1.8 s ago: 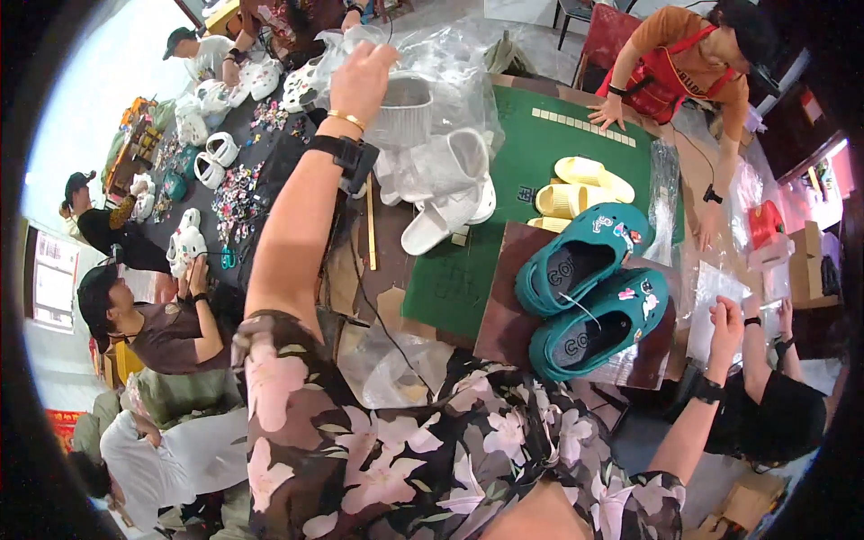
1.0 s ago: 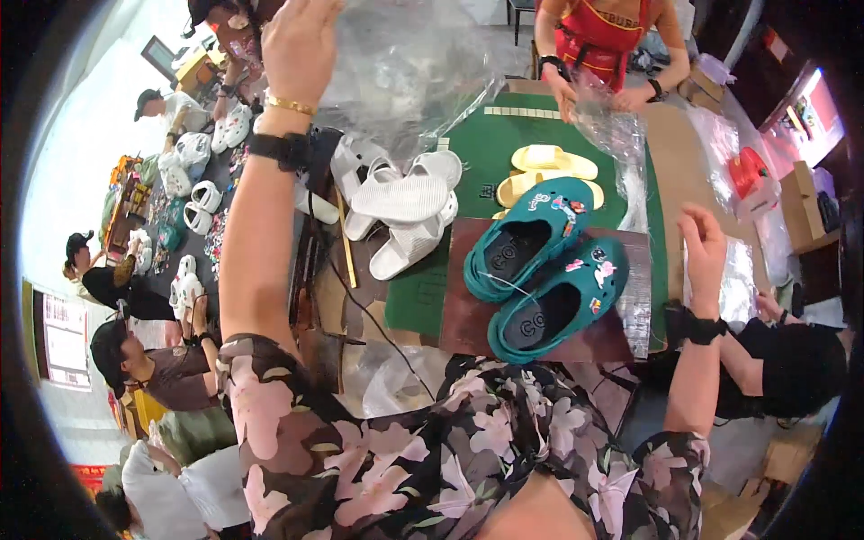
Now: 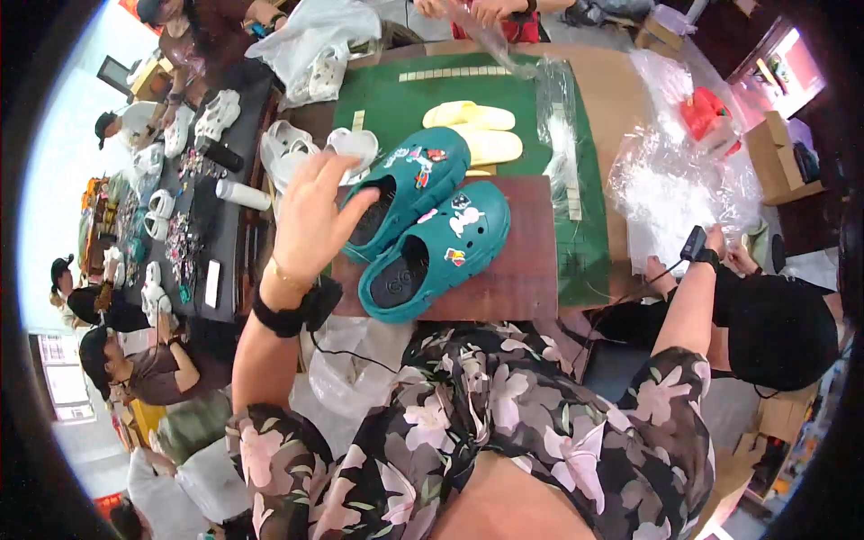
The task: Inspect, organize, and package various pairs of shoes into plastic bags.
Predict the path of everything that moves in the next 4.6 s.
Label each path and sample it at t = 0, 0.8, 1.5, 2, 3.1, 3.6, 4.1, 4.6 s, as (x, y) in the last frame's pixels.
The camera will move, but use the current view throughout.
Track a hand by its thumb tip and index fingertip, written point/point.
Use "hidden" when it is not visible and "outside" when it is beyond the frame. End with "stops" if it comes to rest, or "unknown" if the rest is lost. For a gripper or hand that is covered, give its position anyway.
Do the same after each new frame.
clear plastic bag: (675, 182) (624, 201) stops
teal clog with lettering charms (left shoe): (405, 186) (374, 175) (354, 219) (354, 228) (354, 232) (345, 233) (345, 226) (345, 226)
teal clog with white cartoon charm (right shoe): (435, 251) (391, 242) (433, 234) (422, 227) (430, 226) stops
left hand: (366, 197)/(356, 161) (353, 256)/(339, 236) (375, 290)/(358, 268) (372, 307)/(361, 277) (376, 294)/(365, 244) (355, 285)/(343, 249) (401, 343)/(402, 337) (390, 340)/(393, 337)
right hand: (712, 218)/(710, 218) (611, 280)/(604, 279) (459, 330)/(444, 273) (539, 224)/(541, 214) (453, 313)/(447, 294) (460, 343)/(471, 343) (435, 359)/(438, 345) (430, 370)/(433, 361)

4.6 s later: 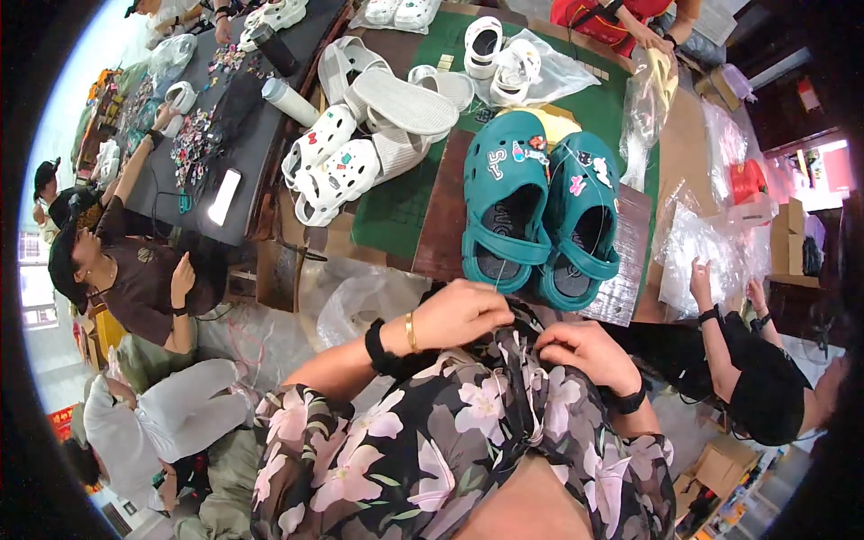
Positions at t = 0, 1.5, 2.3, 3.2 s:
left hand: (506, 319)/(505, 315) (596, 248)/(590, 237) (596, 236)/(594, 232) (571, 222)/(571, 227)
right hand: (541, 361)/(542, 352) (566, 348)/(572, 341) (598, 248)/(609, 232) (592, 249)/(597, 240)

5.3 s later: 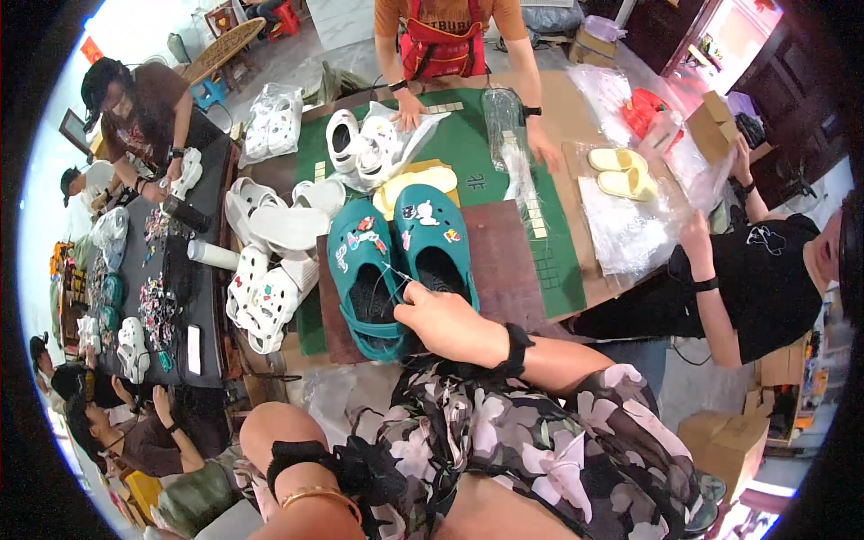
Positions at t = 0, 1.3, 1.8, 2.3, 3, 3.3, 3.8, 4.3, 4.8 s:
teal clog with lettering charms (left shoe): (365, 277) (571, 255) (572, 263) hidden hidden hidden (542, 222) stops
teal clog with white cartoon charm (right shoe): (435, 254) (571, 219) (579, 225) hidden hidden hidden (576, 228) stops
white clog with red bow charm: (247, 283) (247, 283) (247, 283) (248, 291) (248, 290) (229, 301) (188, 273) (282, 317) (338, 251)
white clog with teal and oval charms: (271, 308) (271, 308) (271, 308) (273, 317) (263, 323) (228, 320) (174, 297) (488, 241) (510, 252)
right hand: (422, 325)/(410, 316) (579, 224)/(580, 214) (549, 219)/(549, 206) (563, 248)/(563, 229) (572, 243)/(573, 226) (553, 245)/(556, 227) (457, 235)/(451, 203) (556, 200)/(520, 187) (561, 224)/(538, 209)

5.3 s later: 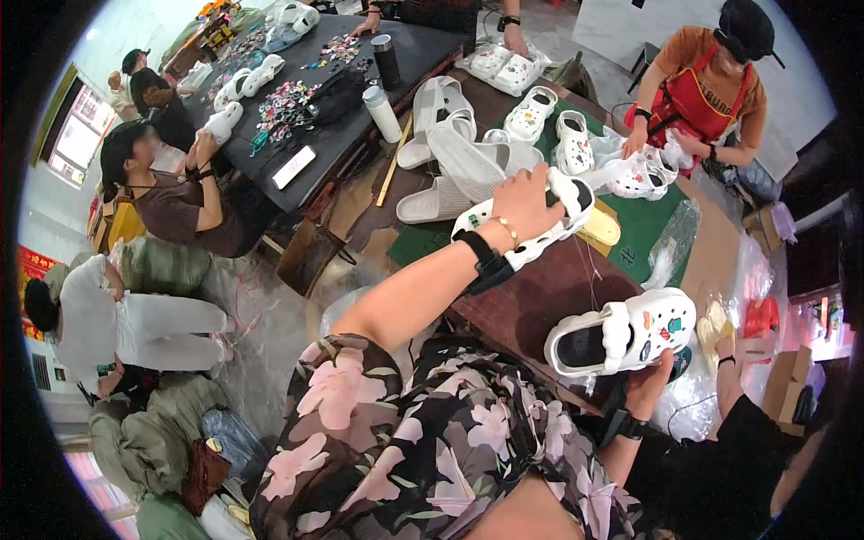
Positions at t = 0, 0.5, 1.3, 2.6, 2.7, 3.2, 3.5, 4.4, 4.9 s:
white clog with red bow charm: (527, 219) (522, 240) (561, 260) (571, 272) (571, 272) (563, 263) (560, 258) (540, 261) (562, 258)
white clog with teal and oval charms: (624, 335) (622, 342) (597, 307) stops
left hand: (554, 207)/(544, 171) (537, 255)/(556, 270) (532, 298)/(567, 266) (542, 293)/(561, 269) (541, 291)/(560, 268) (535, 290)/(551, 273) (532, 304)/(551, 287) (548, 291)/(545, 287) (544, 199)/(551, 209)
right hand: (669, 349)/(659, 330) (666, 343)/(652, 327) (648, 341)/(647, 329) (594, 366)/(597, 363) (597, 370)/(600, 365) (619, 397)/(620, 392) (577, 367)/(578, 366) (559, 336)/(562, 337) (592, 398)/(595, 396)

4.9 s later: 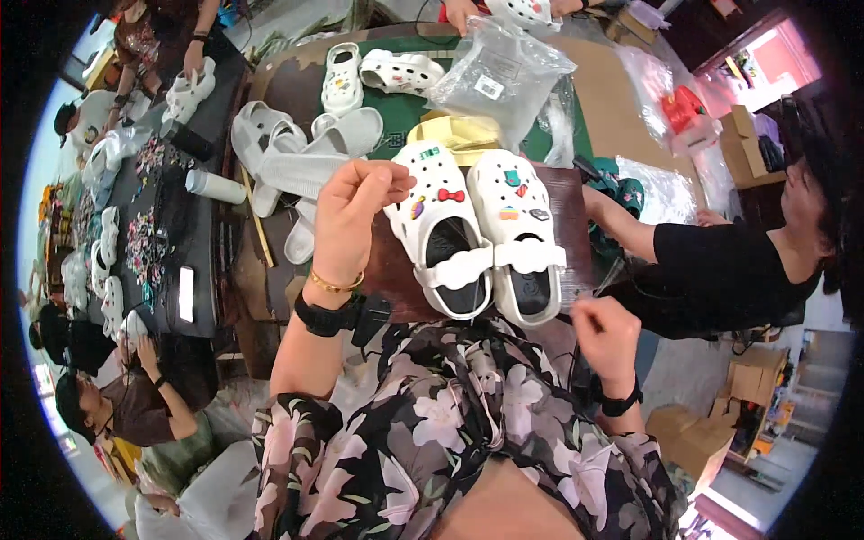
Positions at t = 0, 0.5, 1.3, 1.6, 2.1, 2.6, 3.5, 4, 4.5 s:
left hand: (381, 173)/(399, 176) (511, 217)/(496, 218) (535, 227)/(526, 223) (531, 223)/(521, 225) (507, 229)/(501, 223) (493, 229)/(495, 226) (493, 236)/(495, 240) (495, 236)/(496, 241) (498, 241)/(498, 245)
right hand: (578, 313)/(579, 310) (527, 315)/(531, 314) (529, 288)/(529, 285) (554, 257)/(558, 243) (530, 234)/(531, 225) (522, 232)/(523, 223) (517, 239)/(519, 232) stops

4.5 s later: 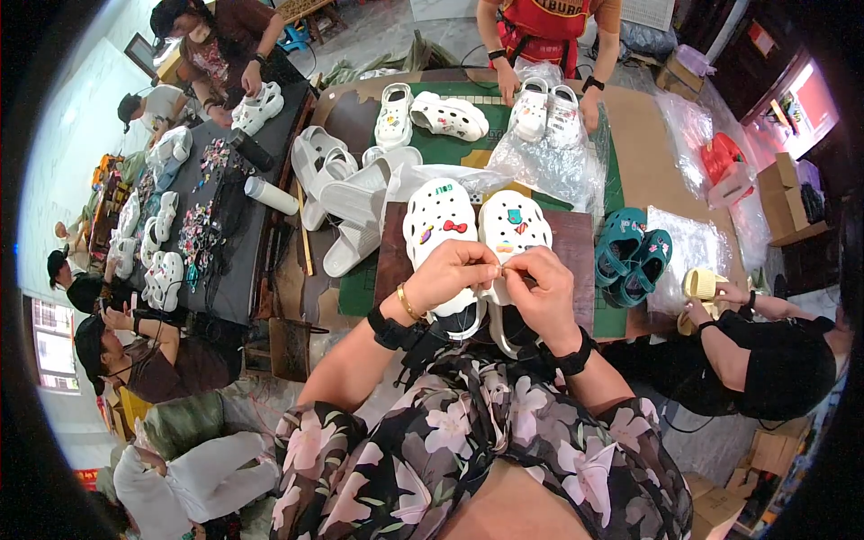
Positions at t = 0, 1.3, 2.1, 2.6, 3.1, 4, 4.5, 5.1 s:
white clog with red bow charm: (444, 246) (451, 253) (622, 218) (602, 206) stops
white clog with teal and oval charms: (516, 256) (531, 258) (664, 254) (649, 251) stops
frosted plastic bag: (439, 181) (441, 173) (480, 222) (488, 221) (649, 183) stops
light gray ribbed slide (left shoe): (354, 204) (354, 204) (354, 204) (354, 204) (353, 209) (355, 135) (323, 134) (470, 275)
light gray ribbed slide (right shoe): (387, 171) (387, 171) (387, 171) (387, 171) (387, 171) (387, 168) (412, 112) (493, 274)
left hand: (496, 271)/(498, 276) (402, 177)/(390, 179) (485, 289)/(505, 277) (524, 289)/(535, 274) (368, 244)/(354, 235) (361, 175)/(349, 162) (309, 175)/(304, 133) (436, 257)/(455, 242)
right hand: (512, 273)/(514, 268) (483, 307)/(486, 295) (636, 235)/(640, 229) (573, 242)/(569, 229) (686, 242)/(688, 241) (631, 301)/(634, 294) (549, 248)/(577, 191) (502, 300)/(504, 262)

